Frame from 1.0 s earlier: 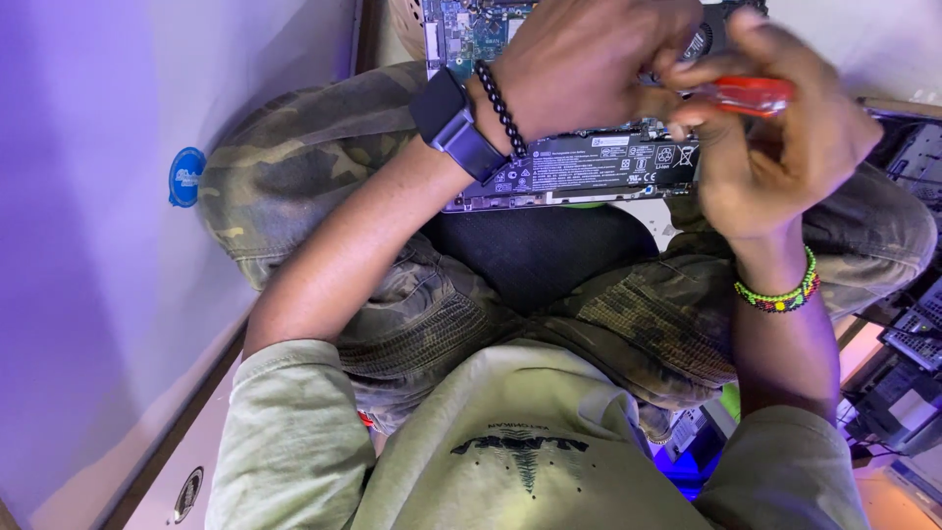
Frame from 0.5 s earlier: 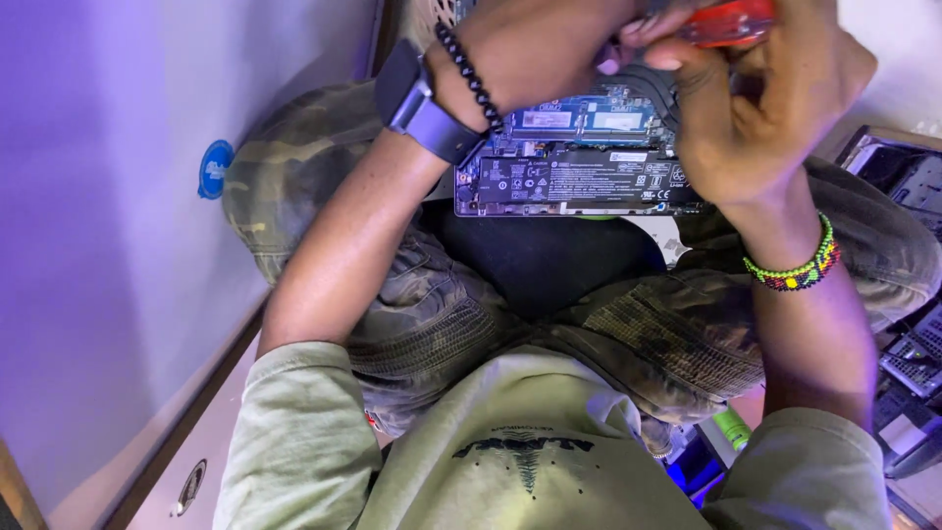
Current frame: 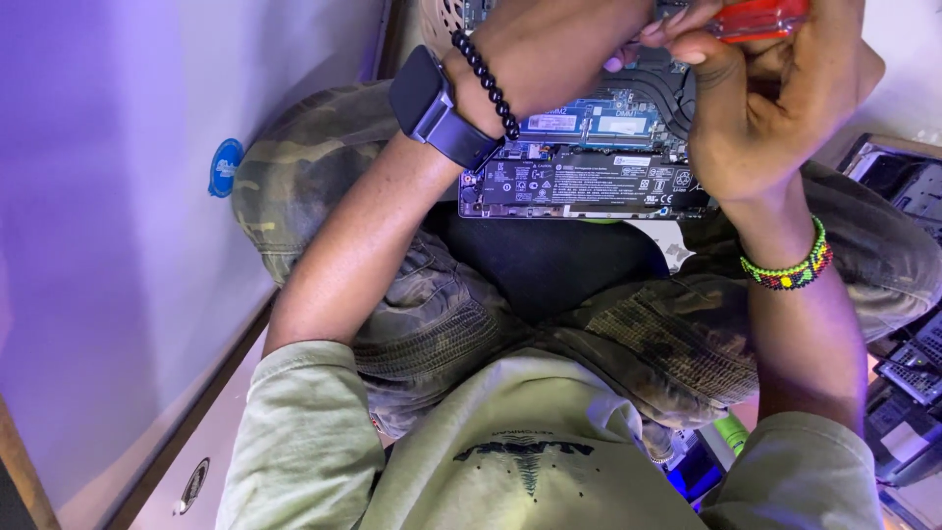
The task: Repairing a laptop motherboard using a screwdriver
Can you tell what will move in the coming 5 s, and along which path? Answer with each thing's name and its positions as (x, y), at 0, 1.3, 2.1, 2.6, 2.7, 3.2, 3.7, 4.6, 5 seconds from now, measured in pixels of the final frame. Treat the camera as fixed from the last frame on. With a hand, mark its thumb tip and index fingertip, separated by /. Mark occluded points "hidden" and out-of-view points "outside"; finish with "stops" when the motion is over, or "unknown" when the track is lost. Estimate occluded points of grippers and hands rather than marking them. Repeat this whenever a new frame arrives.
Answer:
red-handled screwdriver: (740, 21) (718, 49) (717, 49) (727, 44) (729, 43) (732, 43) (729, 51) (671, 104) (706, 72)
left hand: (615, 56)/(626, 55) (583, 66)/(598, 57) (587, 60)/(600, 68) (592, 57)/(601, 60) (591, 58)/(602, 59) (588, 55)/(607, 59) (593, 57)/(606, 58) (589, 66)/(587, 76) (587, 62)/(578, 71)
right hand: (689, 14)/outside (671, 38)/(724, 17) (680, 44)/(707, 34) (677, 40)/(714, 24) (672, 37)/(715, 23) (667, 29)/(717, 22) (664, 29)/(715, 27) (641, 102)/(651, 100) (633, 87)/(677, 50)

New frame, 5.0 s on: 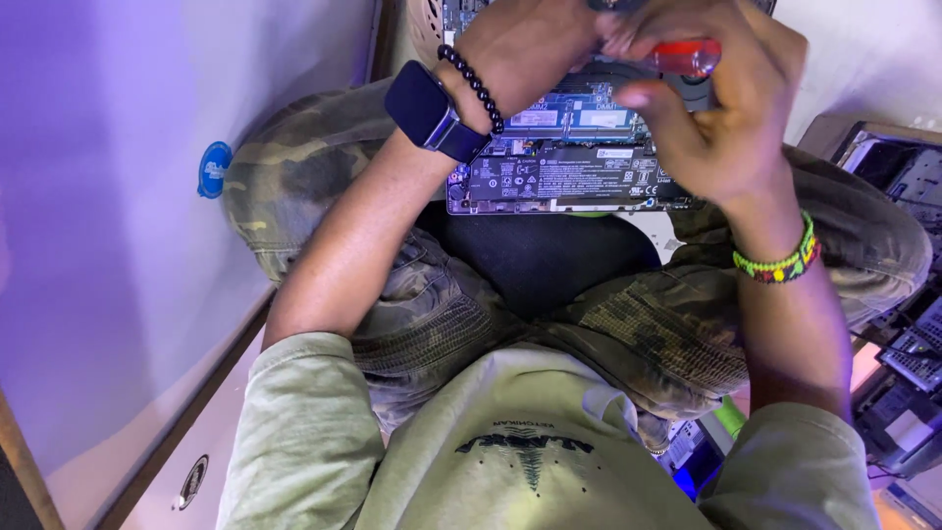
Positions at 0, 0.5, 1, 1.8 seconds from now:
red-handled screwdriver: (673, 57) (682, 55) (584, 112) hidden
left hand: (568, 58)/(559, 67) (575, 57)/(559, 72) (547, 61)/(553, 69) (558, 91)/(570, 36)
right hand: (605, 75)/(645, 37) (694, 65)/(674, 54) (652, 115)/(671, 133) (664, 89)/(627, 95)

